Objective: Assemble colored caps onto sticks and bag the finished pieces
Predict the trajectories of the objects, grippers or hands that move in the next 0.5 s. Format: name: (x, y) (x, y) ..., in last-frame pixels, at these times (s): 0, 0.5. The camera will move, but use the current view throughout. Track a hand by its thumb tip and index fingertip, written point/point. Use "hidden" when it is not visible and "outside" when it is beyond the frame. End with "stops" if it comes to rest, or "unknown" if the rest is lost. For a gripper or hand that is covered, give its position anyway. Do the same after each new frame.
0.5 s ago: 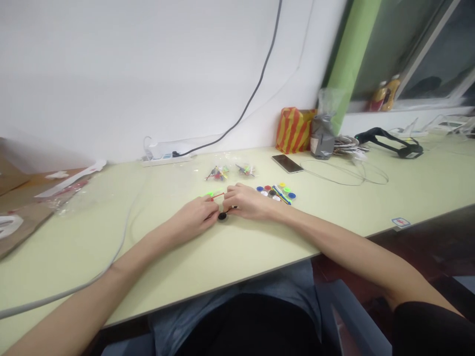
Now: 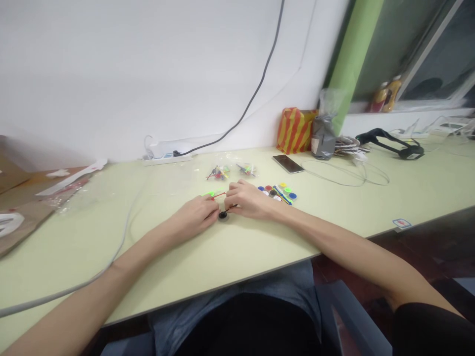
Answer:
right hand: (228, 210)/(230, 214) (261, 163)/(260, 158)

